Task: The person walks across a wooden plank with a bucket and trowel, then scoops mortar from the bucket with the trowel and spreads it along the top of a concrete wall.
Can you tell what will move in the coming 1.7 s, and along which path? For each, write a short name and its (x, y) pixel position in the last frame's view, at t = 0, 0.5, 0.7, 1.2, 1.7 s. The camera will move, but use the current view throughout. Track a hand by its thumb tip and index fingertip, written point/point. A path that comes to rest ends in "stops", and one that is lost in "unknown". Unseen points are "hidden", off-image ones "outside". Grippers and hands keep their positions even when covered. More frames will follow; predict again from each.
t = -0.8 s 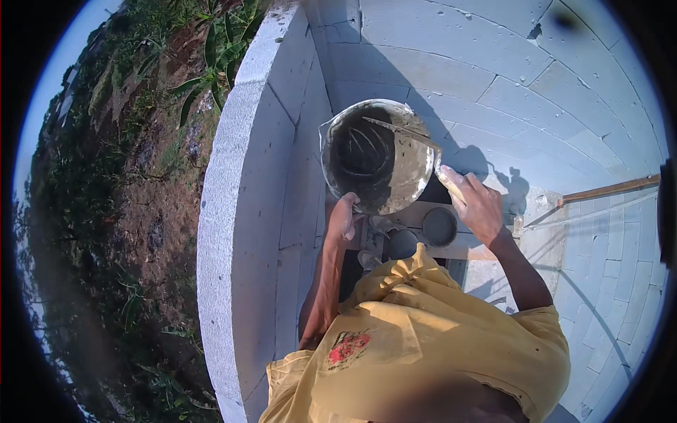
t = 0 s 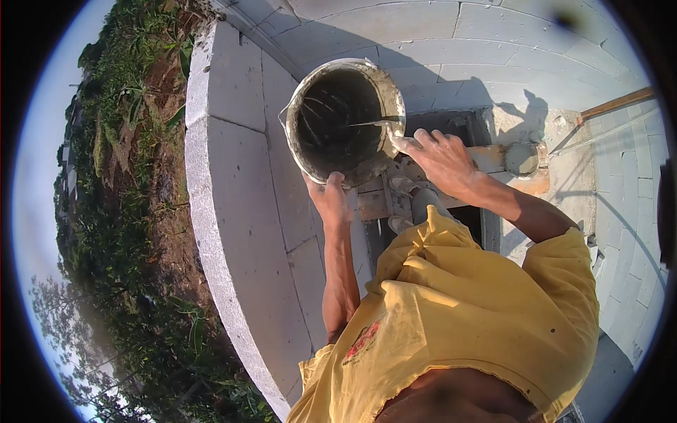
white mortar bucket: (345, 123) (356, 124) (362, 124) (346, 154) (355, 161)
trowel with wooden handle: (389, 127) (387, 152) (384, 155) (286, 69) (197, 25)
left hand: (342, 176)/(319, 155) (348, 178)/(318, 149) (352, 178)/(336, 159) (359, 190)/(361, 180) (371, 197)/(371, 190)
right hand: (432, 158)/(402, 139) (409, 172)/(399, 150) (410, 164)/(397, 149) (339, 80)/(315, 58) (194, 12)/(199, 16)

